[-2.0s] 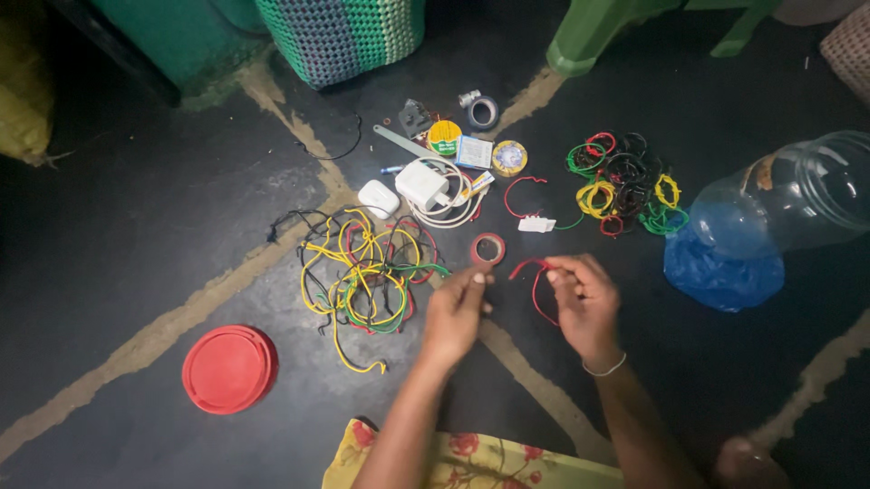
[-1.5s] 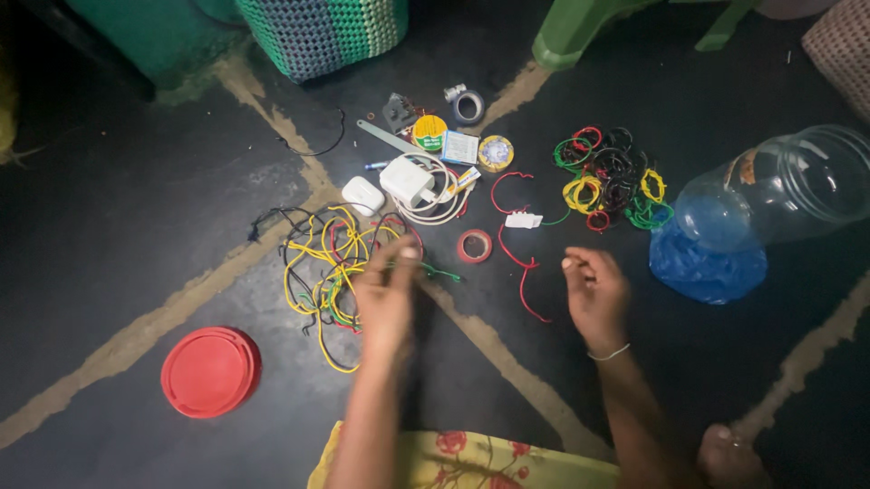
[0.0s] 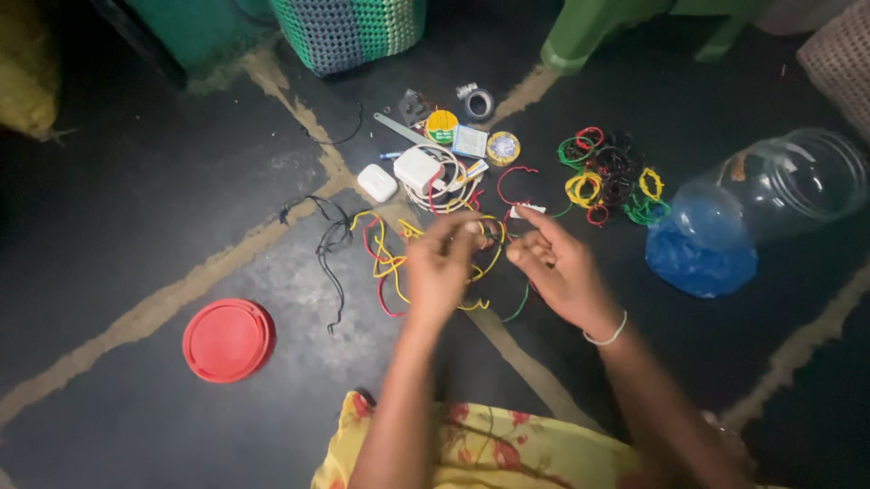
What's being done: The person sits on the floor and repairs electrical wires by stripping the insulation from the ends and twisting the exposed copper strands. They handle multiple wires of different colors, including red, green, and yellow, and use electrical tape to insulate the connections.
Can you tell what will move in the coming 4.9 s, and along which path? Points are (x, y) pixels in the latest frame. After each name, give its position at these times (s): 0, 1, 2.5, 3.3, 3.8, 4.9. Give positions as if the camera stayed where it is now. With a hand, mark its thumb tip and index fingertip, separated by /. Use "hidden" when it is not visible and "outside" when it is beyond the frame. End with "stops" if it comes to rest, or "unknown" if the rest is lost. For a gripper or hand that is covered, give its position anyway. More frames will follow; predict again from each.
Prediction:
tangle of yellow, green and red wires: (419, 258) (526, 249) (546, 216) stops
thin black wire: (495, 239) (623, 134) (584, 167) (625, 173) (648, 173) (624, 178)
left hand: (472, 226)/(478, 216) (559, 259)/(536, 227) (489, 182)/(479, 168) (621, 157)/(617, 153) (664, 177)/(662, 154) (610, 187)/(621, 194)
right hand: (516, 255)/(516, 217) (668, 72)/(651, 71) (634, 162)/(620, 165) (665, 133)/(636, 147) (647, 177)/(644, 173) (634, 168)/(622, 164)

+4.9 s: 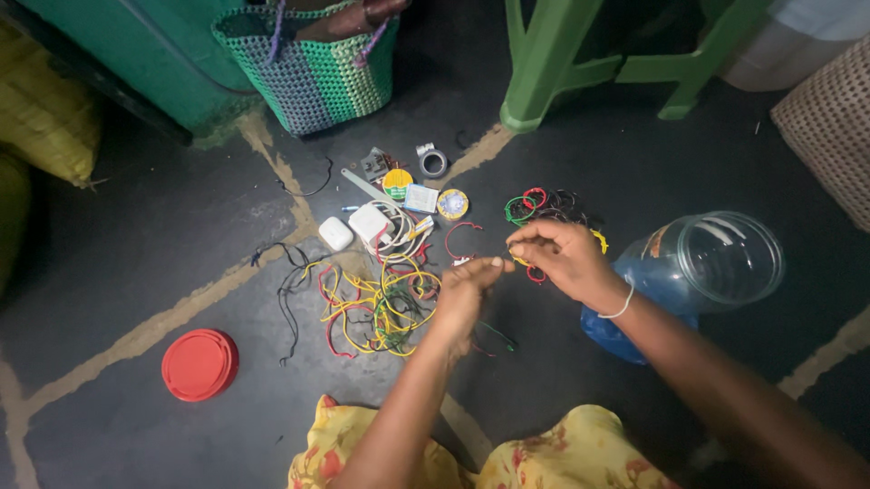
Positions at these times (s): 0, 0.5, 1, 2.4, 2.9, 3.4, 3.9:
thin black wire: (511, 258) (520, 269) (507, 265) (518, 288) (502, 284) (531, 281) (504, 279)
left hand: (498, 266)/(510, 272) (517, 284)/(517, 279) (499, 270)/(498, 269) (510, 308)/(520, 318) (487, 274)/(496, 294) (514, 279)/(530, 293) (485, 265)/(497, 273)
right hand: (517, 251)/(510, 245) (517, 249)/(522, 261) (520, 263)/(514, 255) (523, 277)/(525, 273) (515, 288)/(503, 289) (520, 260)/(526, 267) (517, 270)/(518, 248)

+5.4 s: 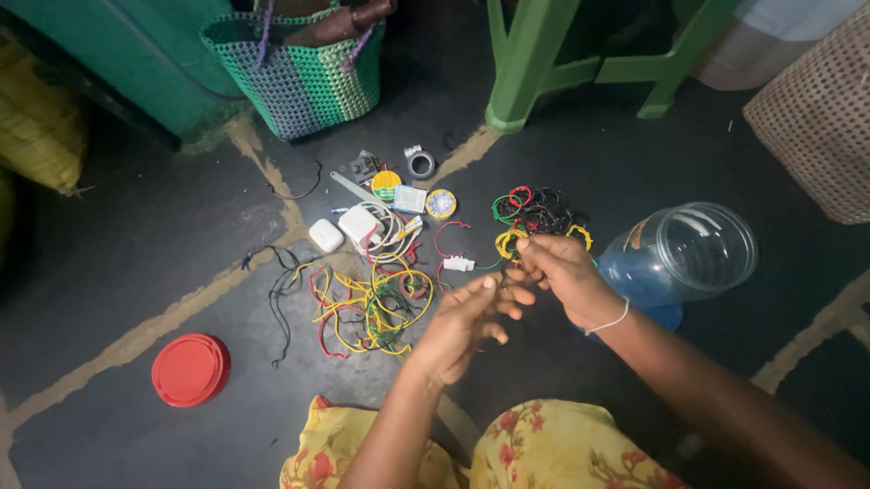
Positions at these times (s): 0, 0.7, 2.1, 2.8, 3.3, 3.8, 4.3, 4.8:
thin black wire: (511, 272) (494, 268) (483, 291) hidden hidden hidden hidden hidden
thick red wire: hidden hidden (412, 252) (412, 252) (397, 242) (436, 244) (478, 314) (501, 282)
left hand: (490, 281)/(519, 282) (485, 275)/(482, 269) (482, 296)/(468, 316) (367, 243)/(360, 244) (352, 235)/(339, 218) (424, 277)/(434, 266) (471, 261)/(463, 231) (498, 284)/(501, 276)
right hand: (522, 244)/(523, 266) (509, 263)/(522, 283) (495, 285)/(503, 287) (458, 248)/(456, 235) (411, 255)/(396, 239) (480, 218)/(486, 214) (499, 276)/(501, 269) (511, 292)/(510, 278)

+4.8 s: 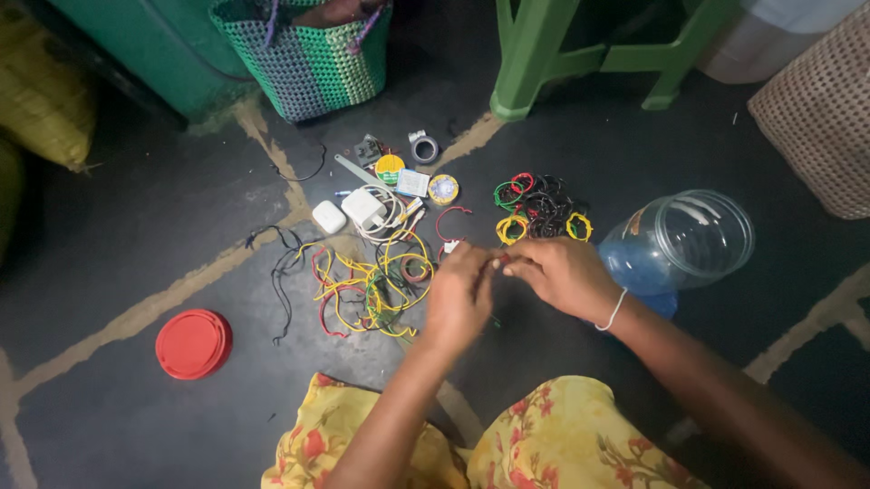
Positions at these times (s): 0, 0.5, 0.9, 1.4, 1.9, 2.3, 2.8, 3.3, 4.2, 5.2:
thick red wire: (499, 262) (500, 265) (518, 260) (518, 258) (510, 274) (517, 271) (517, 282) (475, 262) (454, 262) (487, 279)
left hand: (495, 262)/(498, 254) (500, 258)/(506, 277) (502, 269)/(503, 265) (510, 272)/(502, 270) (505, 278)/(499, 290) (514, 280)/(513, 268) (509, 286)/(515, 281) (464, 270)/(476, 275) (438, 272)/(451, 282) (469, 308)/(476, 321)
right hand: (508, 271)/(508, 258) (517, 258)/(517, 254) (530, 236)/(515, 266) (538, 248)/(529, 268) (527, 277)/(527, 270) (527, 269)/(530, 263) (525, 270)/(525, 274) (476, 267)/(474, 257) (500, 233)/(487, 240) (497, 230)/(491, 236)

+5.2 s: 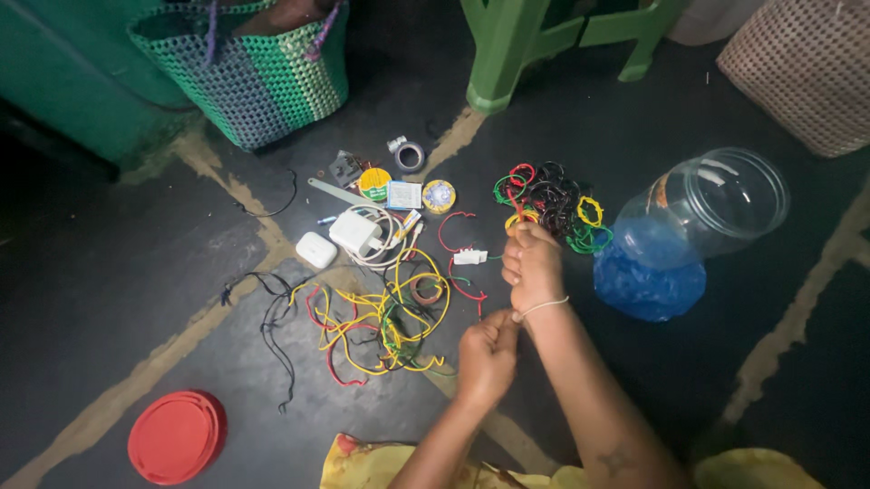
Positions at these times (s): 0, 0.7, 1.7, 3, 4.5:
thick red wire: (517, 278) (467, 278) (445, 287) (444, 296) (467, 299)
left hand: (515, 312)/(523, 324) (432, 282)/(445, 280) (437, 285)/(448, 284) (439, 292)/(450, 287) (460, 307)/(462, 291)
right hand: (518, 226)/(513, 232) (498, 245)/(485, 242) (450, 299)/(448, 289) (459, 315)/(450, 301) (483, 282)/(473, 293)

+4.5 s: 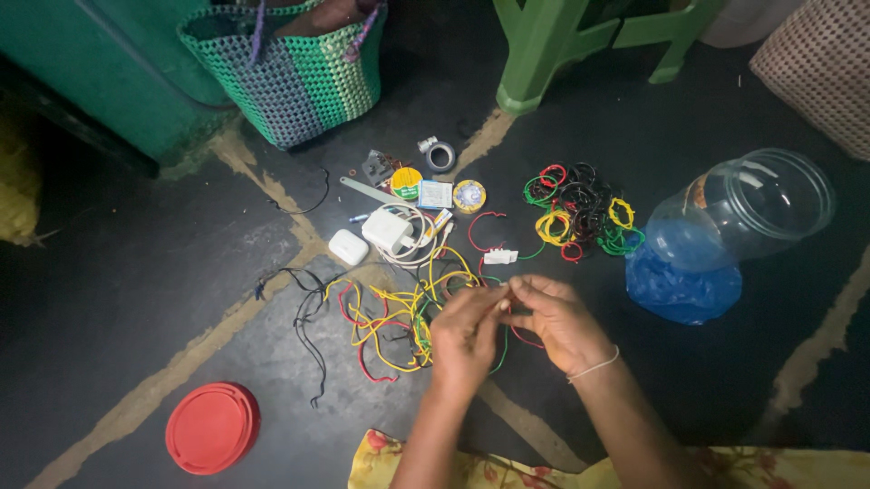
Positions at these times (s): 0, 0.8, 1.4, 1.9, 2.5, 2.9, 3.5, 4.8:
thick red wire: (504, 296) (497, 290) (491, 285) (506, 296) (511, 294) (535, 290) (521, 306) (523, 324)
left hand: (500, 304)/(503, 287) (484, 289)/(495, 280) (492, 298)/(485, 281) (502, 303)/(512, 303) (491, 298)/(507, 329) (494, 288)/(498, 282) (513, 309)/(510, 303) (529, 340)/(505, 341)
right hand: (519, 279)/(509, 290) (515, 274)/(504, 281) (500, 273)/(496, 284) (510, 269)/(505, 283) (528, 274)/(515, 289) (553, 265)/(544, 277) (530, 299)/(528, 304) (532, 300)/(542, 323)

